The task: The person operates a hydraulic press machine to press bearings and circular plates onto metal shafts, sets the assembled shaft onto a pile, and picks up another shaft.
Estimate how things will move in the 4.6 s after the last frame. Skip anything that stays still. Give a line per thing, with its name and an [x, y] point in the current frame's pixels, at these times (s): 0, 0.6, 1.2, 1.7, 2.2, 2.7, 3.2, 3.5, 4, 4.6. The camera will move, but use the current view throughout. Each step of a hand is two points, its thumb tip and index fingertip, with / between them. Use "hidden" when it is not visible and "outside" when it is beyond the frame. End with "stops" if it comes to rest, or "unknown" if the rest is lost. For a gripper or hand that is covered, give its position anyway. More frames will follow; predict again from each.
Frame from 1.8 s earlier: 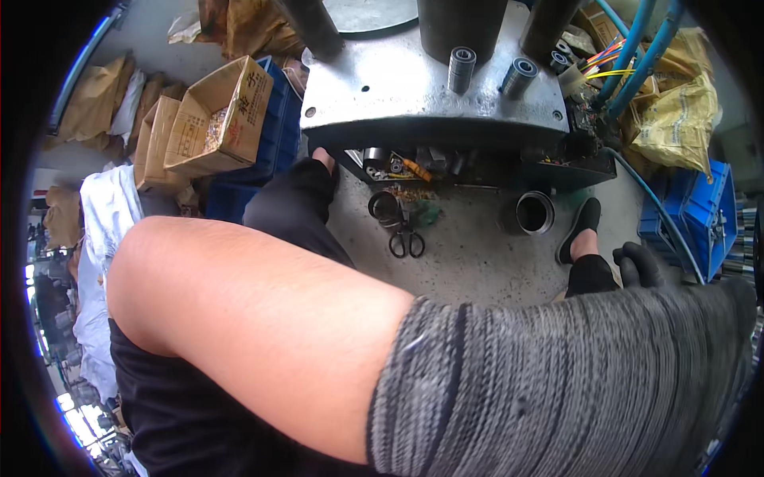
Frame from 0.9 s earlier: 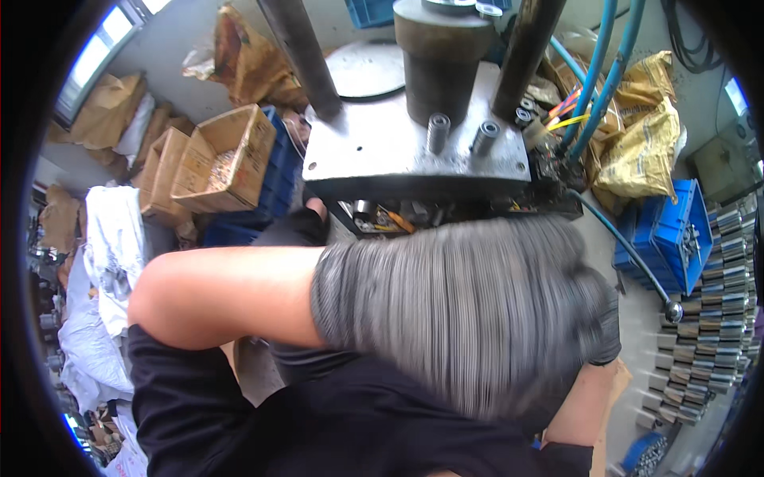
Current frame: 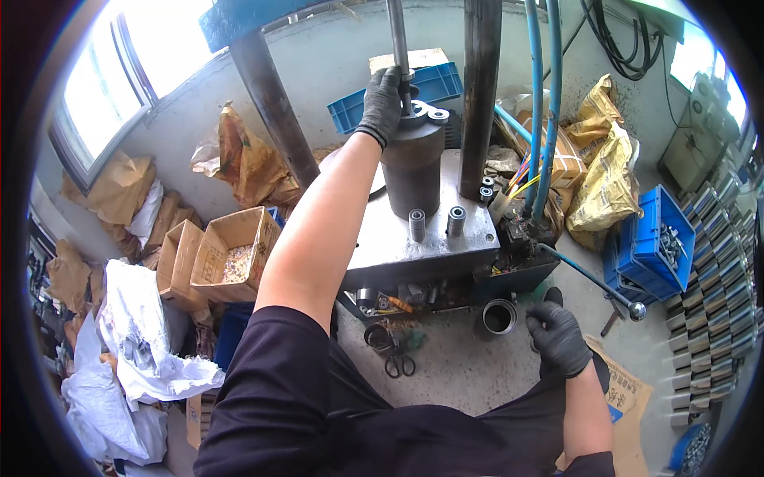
blue press lever with chrome ball knob: [591, 278] [576, 267] [571, 292] [574, 285] [574, 292] [573, 281] [573, 284] [575, 282] [576, 284] [575, 267]
steel rotor shaft: [400, 50] [405, 50] [409, 54] [405, 59] [404, 70] [404, 69] [404, 69] [402, 69] [400, 67] [382, 58]
left hand: [394, 66]/[406, 73] [420, 82]/[410, 79] [423, 86]/[410, 78] [424, 82]/[410, 76] [404, 79]/[414, 73] [401, 86]/[414, 81] [403, 87]/[415, 82] [402, 89]/[414, 83] [400, 88]/[413, 84] [388, 84]/[394, 84]
right hand: [528, 323]/[527, 314] [604, 304]/[602, 285] [575, 360]/[575, 348] [587, 338]/[586, 325] [581, 348]/[583, 343] [591, 328]/[588, 317] [589, 332]/[585, 321] [591, 328]/[587, 316] [587, 336]/[584, 326] [608, 275]/[612, 269]

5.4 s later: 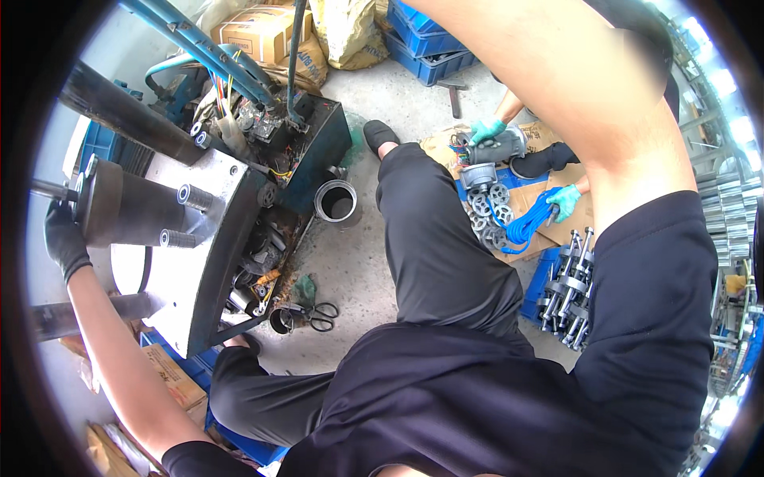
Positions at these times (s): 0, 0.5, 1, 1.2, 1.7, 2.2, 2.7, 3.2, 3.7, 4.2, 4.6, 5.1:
blue press lever with chrome ball knob: [295, 50] [282, 48] [298, 41] [319, 60] [355, 89] stops
right hand: outside outside outside outside [231, 319]/[227, 305] [255, 371]/[244, 371] [269, 347]/[257, 346] [273, 349]/[254, 346] [274, 353]/[254, 347] [277, 342]/[262, 342] [284, 328]/[276, 327] [310, 302]/[308, 300]

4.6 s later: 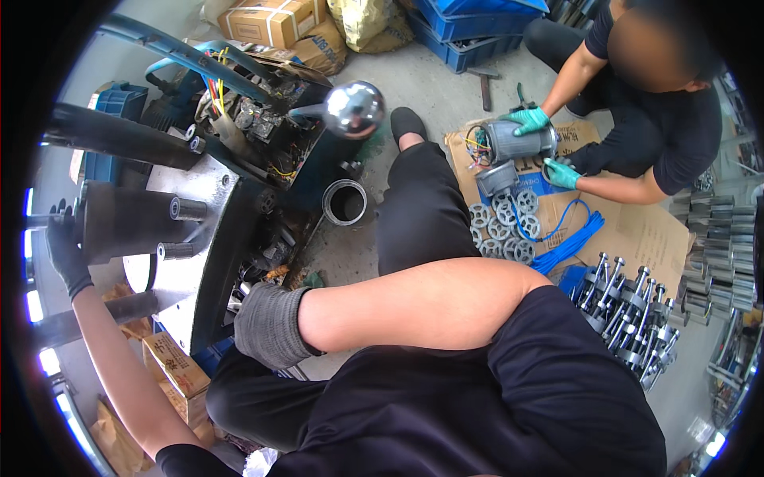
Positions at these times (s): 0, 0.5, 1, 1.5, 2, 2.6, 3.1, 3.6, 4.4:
steel rotor shaft: [45, 219] [53, 217] [50, 215] [48, 216] [49, 213] [51, 211] [51, 213] [49, 213] [56, 208]
right hand: [275, 347]/[269, 343] [304, 320]/[304, 316] [299, 317]/[298, 312] [297, 320]/[297, 318] [304, 318]/[302, 316] stops

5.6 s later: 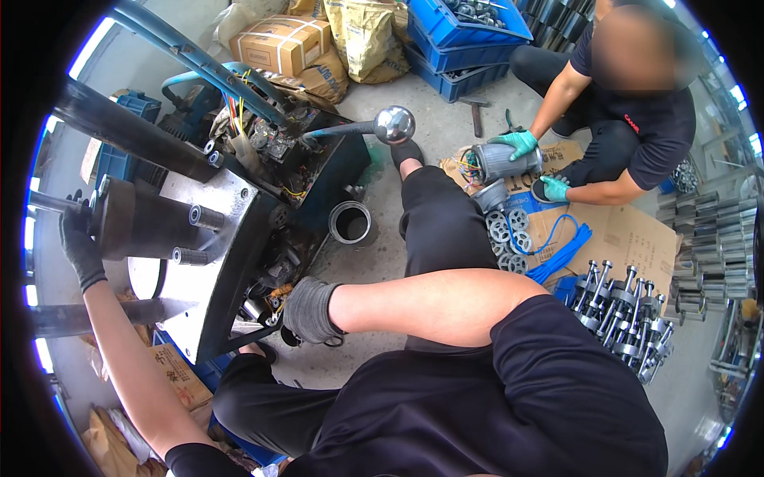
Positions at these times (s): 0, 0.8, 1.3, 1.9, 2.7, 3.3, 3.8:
steel rotor shaft: [60, 204] [54, 212] [63, 198] [61, 203] [49, 218] [71, 199] [53, 212]
grey ribbed electric motor with wires: [506, 160] [506, 160] [506, 160] [506, 160] [506, 160] [506, 160] [516, 147]
left hand: [70, 210]/[73, 199] [68, 222]/[70, 215] [79, 205]/[81, 196] [78, 211]/[82, 203] [62, 231]/[67, 217] [85, 208]/[90, 196] [68, 222]/[73, 210]
right hand: [310, 329]/[312, 325] [295, 349]/[294, 331] [288, 350]/[282, 342] [290, 342]/[291, 329] [297, 310]/[288, 290] [540, 185]/[540, 182] [487, 173]/[487, 162]

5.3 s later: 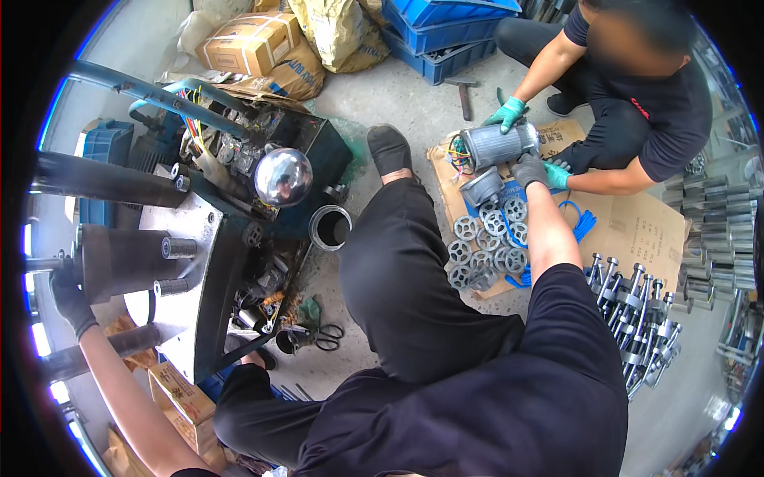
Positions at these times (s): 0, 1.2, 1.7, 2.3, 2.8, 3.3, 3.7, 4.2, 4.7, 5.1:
steel rotor shaft: [48, 264] [63, 239] [53, 241] [48, 253] [47, 249] [44, 256] [42, 264] [43, 268] hidden hidden
left hand: [60, 271]/[61, 259] [75, 244]/[76, 237] [66, 254]/[64, 244] [62, 262]/[62, 251] [62, 258]/[62, 247] [63, 263]/[64, 251] [66, 261]/[69, 257] [66, 268]/[66, 262] stops
right hand: [517, 166]/[520, 162] [504, 226]/[506, 212] [326, 266]/[323, 241] [283, 341]/[289, 329] [287, 339]/[289, 327] [442, 164]/[441, 157] [471, 137]/[477, 130] [470, 142]/[476, 135] [483, 167]/[487, 152] [477, 163]/[489, 150]

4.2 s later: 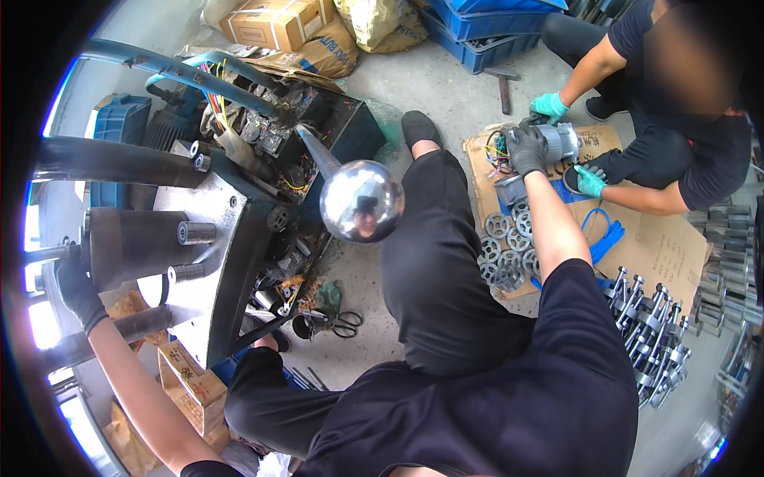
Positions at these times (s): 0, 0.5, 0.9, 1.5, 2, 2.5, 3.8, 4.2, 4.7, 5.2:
grey ribbed electric motor with wires: [540, 144] [544, 153] [543, 154] [543, 154] [533, 144] [525, 144] [506, 147] [517, 142] [528, 144] [533, 144]
right hand: [507, 136]/[513, 129] [519, 164]/[523, 149] [513, 159]/[526, 147] [516, 156]/[525, 151] [561, 151]/[571, 133] [560, 137]/[567, 126] [529, 141]/[535, 119] [556, 129]/[552, 109] [568, 135]/[567, 124] [519, 133]/[518, 120]

